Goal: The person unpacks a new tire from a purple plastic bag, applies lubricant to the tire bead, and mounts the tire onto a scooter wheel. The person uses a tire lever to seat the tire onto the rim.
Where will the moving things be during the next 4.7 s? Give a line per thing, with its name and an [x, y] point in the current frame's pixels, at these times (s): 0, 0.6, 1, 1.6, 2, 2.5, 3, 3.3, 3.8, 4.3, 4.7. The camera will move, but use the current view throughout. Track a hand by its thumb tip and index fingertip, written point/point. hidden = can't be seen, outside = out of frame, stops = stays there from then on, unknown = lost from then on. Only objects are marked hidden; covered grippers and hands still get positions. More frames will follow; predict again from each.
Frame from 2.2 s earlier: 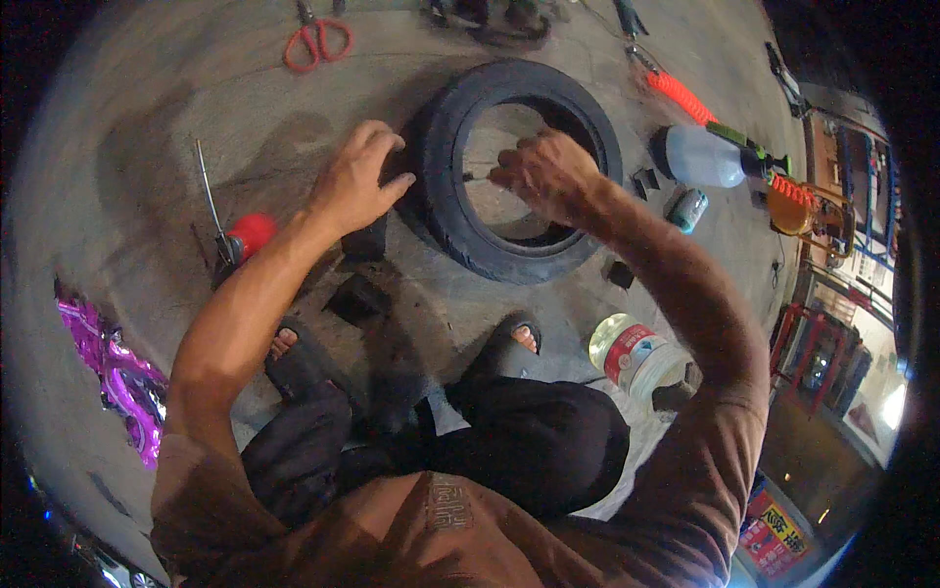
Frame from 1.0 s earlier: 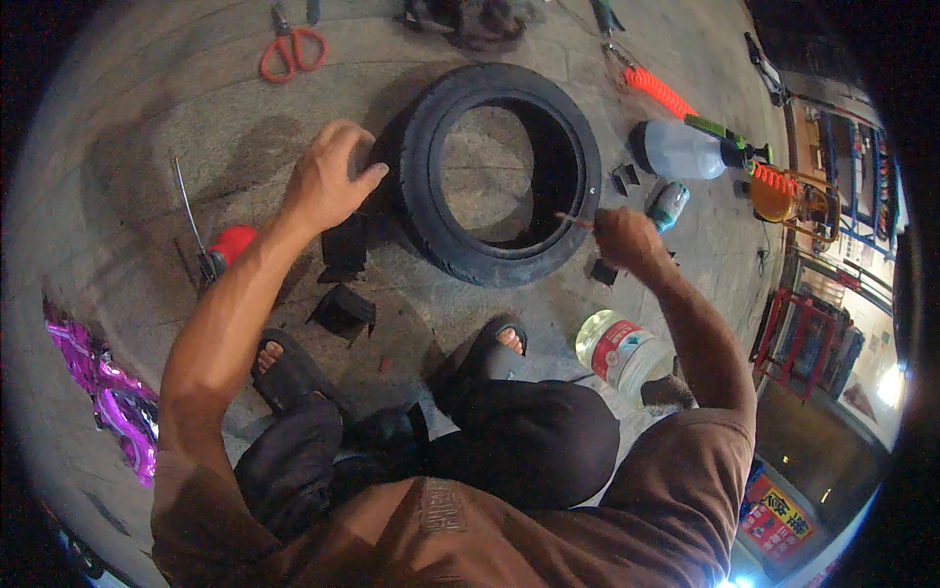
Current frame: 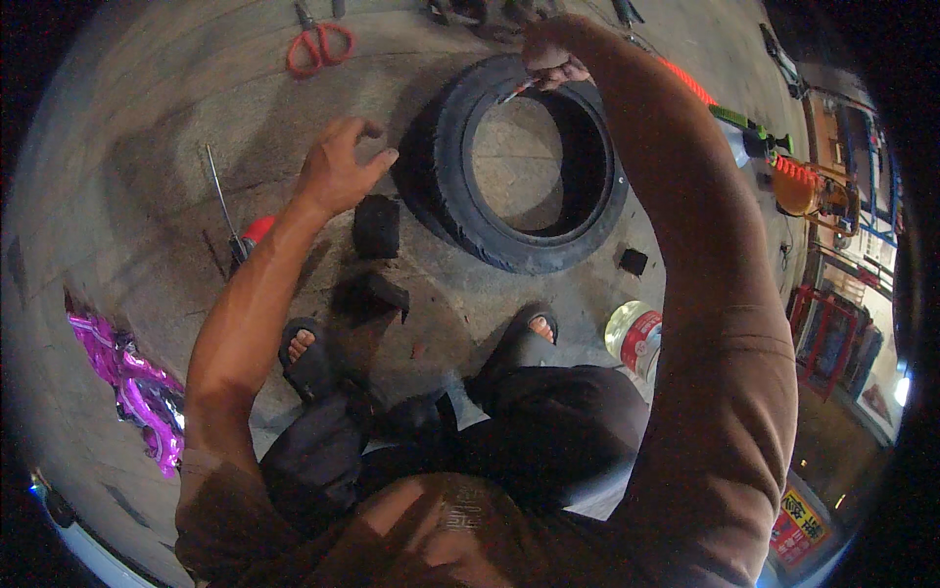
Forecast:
orange and white toothbrush: [520, 90] [532, 224] [622, 147] [585, 99] [594, 227] [569, 86] [521, 198] [606, 215] [498, 183] [467, 289] [588, 303]
left hand: [389, 154]/[374, 133] [418, 141]/[403, 121] [411, 146]/[397, 126] [393, 154]/[378, 133] [416, 139]/[400, 118] [382, 150]/[368, 130] [405, 142]/[389, 121] [410, 142]/[394, 121] [371, 130]/[352, 115] [322, 151]/[312, 135] [412, 229]/[409, 205]
right hand: [537, 71]/[543, 81] [563, 232]/[559, 222] [642, 142]/[639, 139] [611, 94]/[602, 89] [619, 239]/[617, 229] [582, 69]/[576, 62] [547, 201]/[547, 190] [630, 217]/[626, 209] [528, 207]/[530, 204] [490, 304]/[488, 296] [573, 322]/[570, 318]

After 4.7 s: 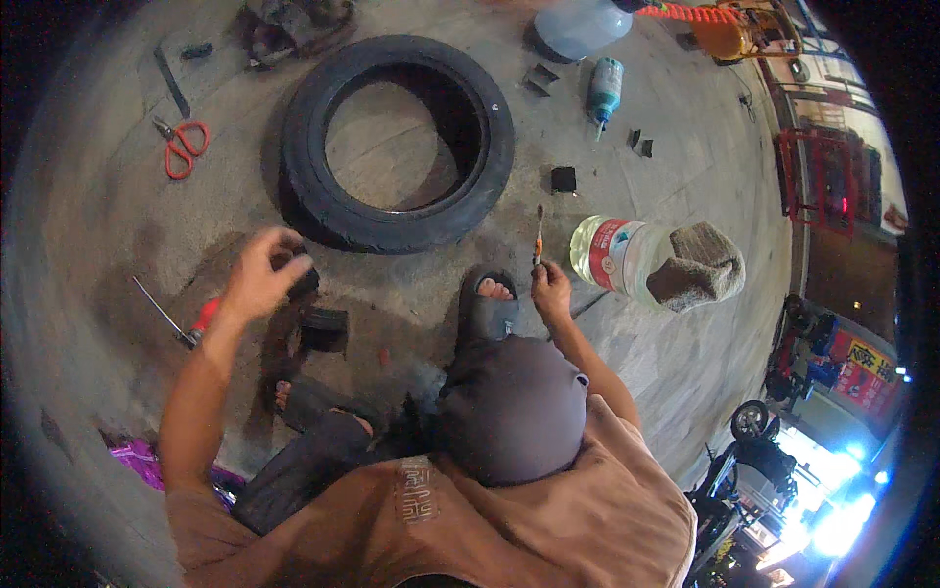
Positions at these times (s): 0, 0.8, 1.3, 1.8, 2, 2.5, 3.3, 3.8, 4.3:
black scooter tire: [397, 144] [395, 146] [410, 121] [417, 113] [424, 112] [261, 86] hidden hidden [84, 53]
left hand: [304, 261]/[296, 241] [279, 171]/[299, 183] [336, 145]/[314, 130] [336, 140]/[312, 117] [368, 132]/[328, 115] [227, 163]/[144, 212] unknown
right hand: [536, 267]/[535, 265] [527, 290]/[527, 278] [531, 292]/[528, 283] [532, 303]/[529, 295] [546, 320]/[543, 312] [680, 418]/[673, 411] [778, 222]/[761, 231] outside unknown

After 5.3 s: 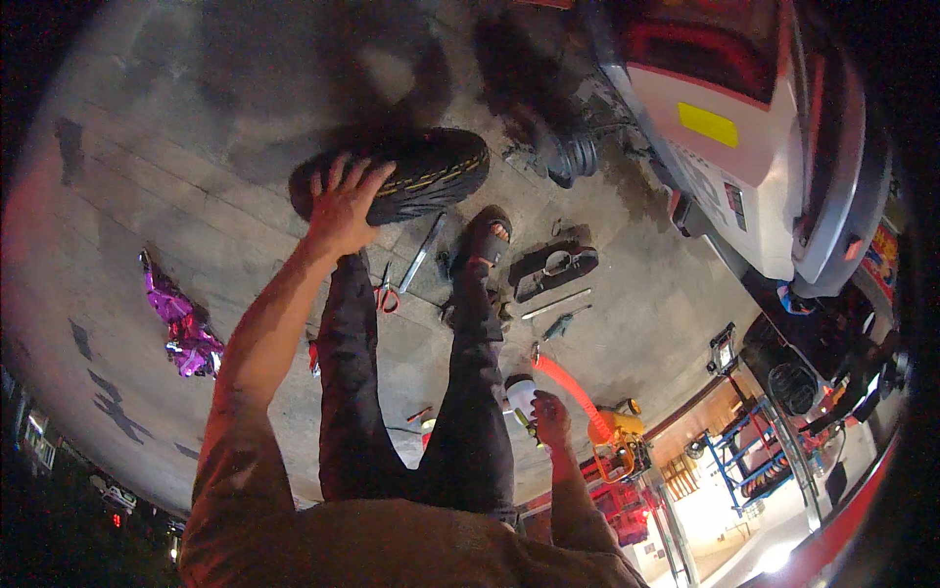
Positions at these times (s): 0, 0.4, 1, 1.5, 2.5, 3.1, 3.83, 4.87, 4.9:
black scooter tire: [391, 176] [367, 173] [362, 176] [369, 155] [388, 173] [461, 160] [503, 161] stops
scooter wheel rim with hub motor: [566, 151] [566, 151] [549, 130] [550, 130] [544, 124] [550, 143] stops
left hand: [377, 228]/[389, 160] [378, 185]/[314, 139] [340, 158]/[285, 170] [431, 172]/[351, 177] [422, 192]/[356, 204] [504, 206]/[440, 193] [534, 203]/[479, 192] stops
right hand: [536, 401]/[534, 393] [558, 317]/[557, 313] [568, 162]/[598, 127] [568, 160]/[600, 124] [559, 158]/[587, 124] [574, 187]/[601, 158] [568, 192]/[596, 159] [567, 158]/[582, 142] [566, 161]/[581, 143]

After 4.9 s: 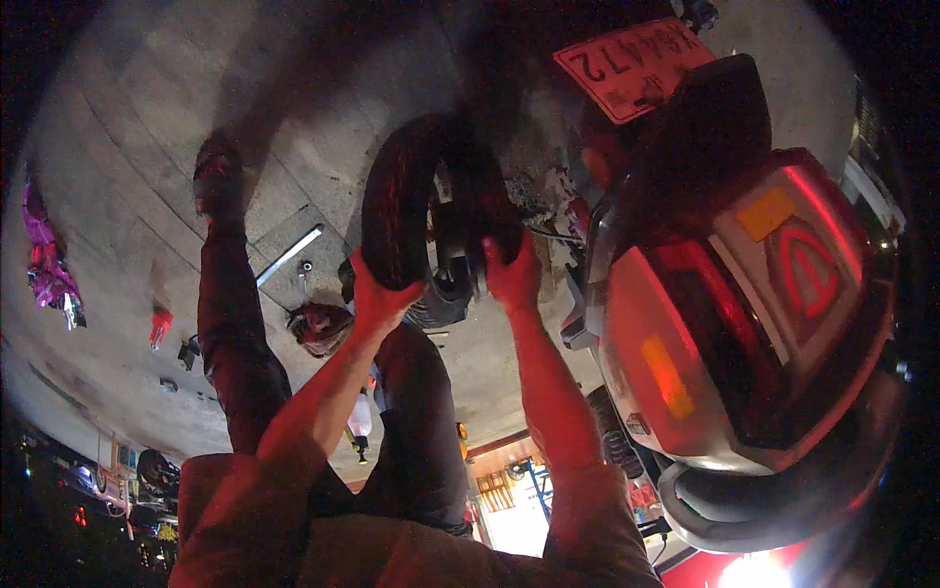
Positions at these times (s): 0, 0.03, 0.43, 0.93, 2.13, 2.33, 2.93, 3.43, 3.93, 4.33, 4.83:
black scooter tire: [417, 213] [418, 213] [421, 213] [421, 218] [425, 222] [424, 215] [440, 238] [441, 233] [433, 237] [434, 247] [430, 249]
scooter wheel rim with hub motor: [477, 218] [476, 217] [470, 230] [456, 242] [465, 234] [463, 228] [471, 259] [473, 255] [473, 260] [474, 265] [471, 256]
left hand: [424, 281]/[373, 240] [424, 282]/[375, 240] [416, 276]/[380, 241] [377, 200]/[384, 203] [420, 201]/[413, 199] [423, 189]/[414, 186] [443, 218]/[440, 216] [433, 227]/[432, 215] [417, 226]/[417, 226] [450, 226]/[433, 219] [437, 247]/[435, 238]
right hand: [483, 243]/[509, 226] [480, 245]/[508, 226] [465, 250]/[500, 229] [450, 224]/[487, 202] [464, 236]/[487, 217] [460, 230]/[489, 208] [460, 252]/[488, 237] [488, 241]/[476, 225] [445, 262]/[478, 240] [460, 244]/[490, 229] [450, 238]/[465, 221]

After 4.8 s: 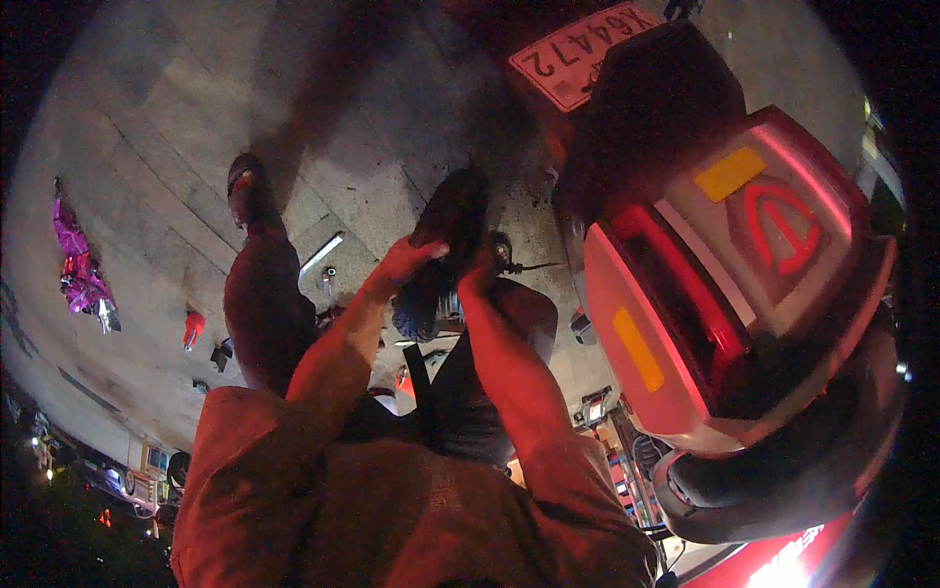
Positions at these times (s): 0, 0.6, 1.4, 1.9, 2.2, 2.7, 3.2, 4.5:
black scooter tire: [441, 250] [438, 245] [433, 234] [435, 235] [431, 227] [457, 236] [488, 218] [502, 222]
scooter wheel rim with hub motor: [482, 256] [481, 253] [474, 237] [476, 243] [467, 236] [488, 251] [459, 228] [485, 231]
left hand: [443, 247]/[443, 239] [426, 224]/[432, 239] [414, 207]/[425, 225] [400, 224]/[415, 236] [388, 205]/[409, 221] [453, 225]/[445, 233] [513, 237]/[486, 229] [416, 283]/[403, 235]
right hand: [460, 239]/[475, 223] [463, 248]/[476, 231] [454, 212]/[461, 200] [448, 246]/[460, 227] [430, 225]/[445, 208] [449, 301]/[467, 281] [513, 279]/[530, 257] [424, 345]/[445, 325]

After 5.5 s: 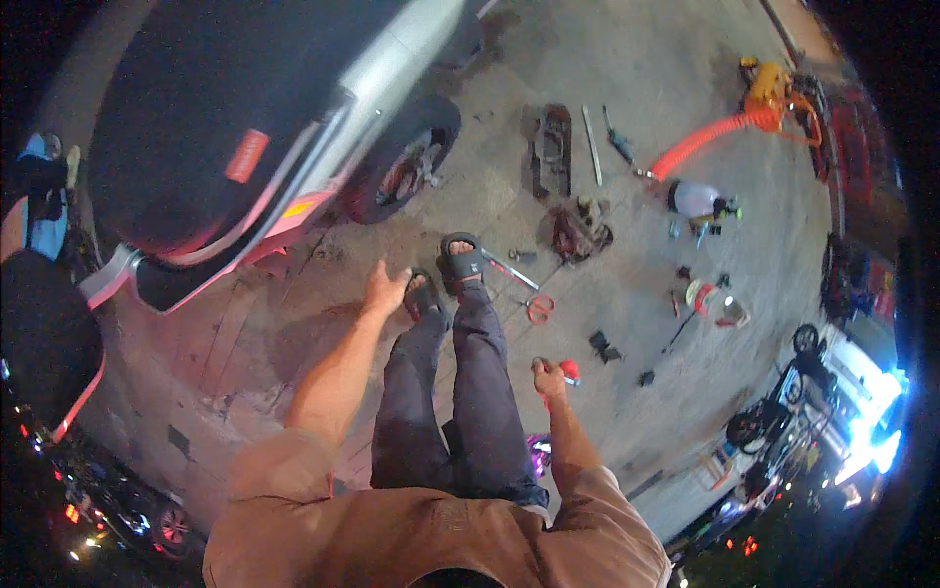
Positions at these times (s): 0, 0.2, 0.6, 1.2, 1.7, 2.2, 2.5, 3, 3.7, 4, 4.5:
flat metal tire lever: [510, 270] [510, 270] [510, 270] [510, 270] [510, 270] [510, 270] [510, 270] [523, 258] [524, 255] [531, 271] [587, 422]
left hand: [409, 267]/[385, 255] [406, 263]/[381, 244] [401, 229]/[375, 207] [444, 222]/[424, 209] [466, 245]/[455, 218] [429, 258]/[429, 250] [416, 231]/[414, 229] [392, 187]/[375, 165] [357, 195]/[319, 183] [347, 199]/[309, 196] [417, 229]/[412, 239]
right hand: [538, 361]/[539, 362] [529, 398]/[528, 401] [542, 419]/[542, 421] [538, 272]/[542, 272] [505, 211]/[514, 198] [597, 155]/[605, 153] [588, 170]/[590, 172] [531, 281]/[539, 277] [533, 286]/[540, 284] [540, 300]/[548, 295] [577, 455]/[586, 452]

